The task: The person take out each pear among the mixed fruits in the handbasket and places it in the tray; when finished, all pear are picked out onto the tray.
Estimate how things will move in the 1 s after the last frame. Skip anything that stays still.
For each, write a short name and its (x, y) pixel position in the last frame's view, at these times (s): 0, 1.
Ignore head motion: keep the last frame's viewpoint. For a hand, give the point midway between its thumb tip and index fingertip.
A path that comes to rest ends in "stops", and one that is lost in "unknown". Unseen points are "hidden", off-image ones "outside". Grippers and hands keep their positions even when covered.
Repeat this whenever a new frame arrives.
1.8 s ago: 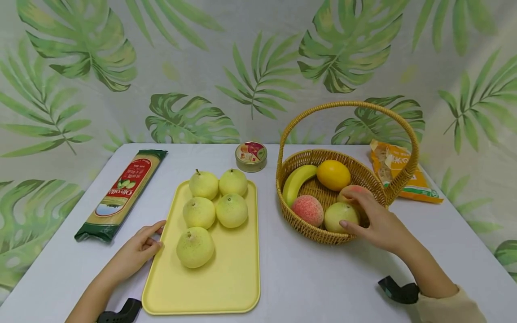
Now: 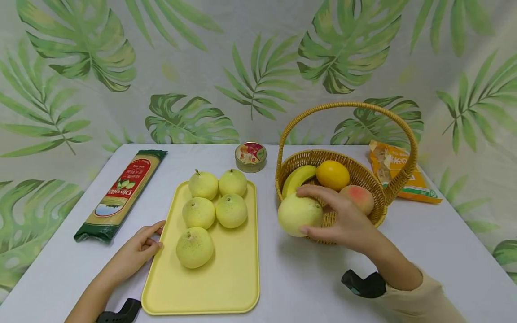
yellow-green pear: (300, 214) (239, 245)
right hand: (301, 212) (235, 243)

